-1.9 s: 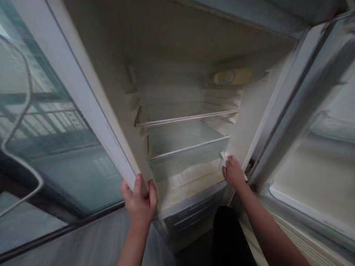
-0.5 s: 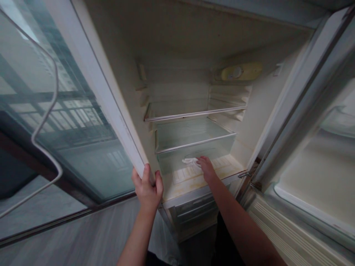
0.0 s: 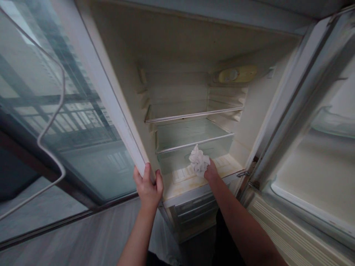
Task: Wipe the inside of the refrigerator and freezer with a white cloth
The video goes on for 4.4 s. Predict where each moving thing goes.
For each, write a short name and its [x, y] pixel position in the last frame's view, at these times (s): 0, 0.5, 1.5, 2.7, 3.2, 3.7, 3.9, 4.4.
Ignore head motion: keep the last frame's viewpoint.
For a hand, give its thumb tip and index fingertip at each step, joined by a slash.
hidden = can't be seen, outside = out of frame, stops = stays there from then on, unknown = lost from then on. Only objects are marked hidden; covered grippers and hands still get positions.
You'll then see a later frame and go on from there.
white cloth: [200, 171] [211, 183] [214, 230] [213, 229] [222, 221] [218, 131] [177, 180] [184, 176]
clear plastic crisper drawer: [194, 152] [198, 159] [201, 170] stops
left hand: [159, 172]/[148, 164] [159, 177]/[148, 167] [208, 224]/[212, 220] [204, 243]/[200, 243] outside [146, 205]/[129, 226] [148, 186]/[130, 171] [148, 177]/[143, 161]

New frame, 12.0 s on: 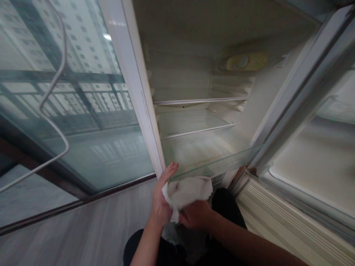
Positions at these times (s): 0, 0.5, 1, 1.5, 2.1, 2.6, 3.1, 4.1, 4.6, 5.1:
white cloth: [187, 192] [228, 172] [255, 160] [252, 154] [238, 154] [227, 154] [227, 143] [198, 174] [208, 179] hidden
clear plastic crisper drawer: [206, 156] [206, 156] [206, 156] [208, 149] [208, 140] [201, 142] [198, 137] [198, 133] stops
left hand: [168, 189]/[177, 170] [178, 184]/[176, 170] [190, 182]/[195, 169] [188, 174]/[189, 160] [192, 173]/[190, 155] [180, 172]/[173, 154] [183, 172]/[177, 152] [204, 196]/[209, 181] [219, 204]/[219, 186] [172, 168]/[148, 158]

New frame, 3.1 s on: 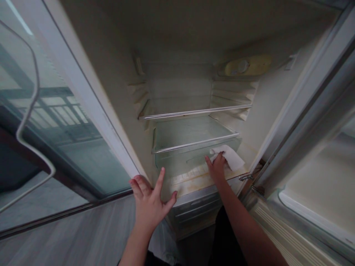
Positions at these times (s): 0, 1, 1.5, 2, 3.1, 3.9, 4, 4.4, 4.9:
white cloth: [229, 157] [190, 196] [200, 204] hidden [224, 171] [179, 185] [177, 188] [175, 184] [175, 184]
left hand: [175, 192]/[164, 172] [195, 225]/[201, 207] [207, 244]/[211, 218] [159, 188]/[133, 178] [158, 186]/[144, 178] stops
right hand: [207, 156]/[216, 151] [207, 194]/[192, 187] [185, 225]/[181, 208] unknown

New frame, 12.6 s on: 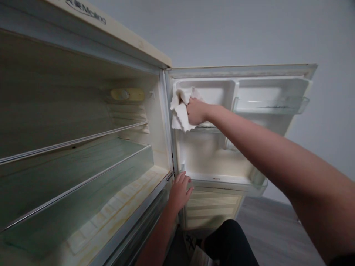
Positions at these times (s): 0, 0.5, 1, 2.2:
white cloth: [184, 109] [198, 103] [191, 103] [200, 108]
right hand: [184, 118]/[183, 111] [206, 108]/[201, 98] [194, 114]/[191, 107] [206, 114]/[204, 104]

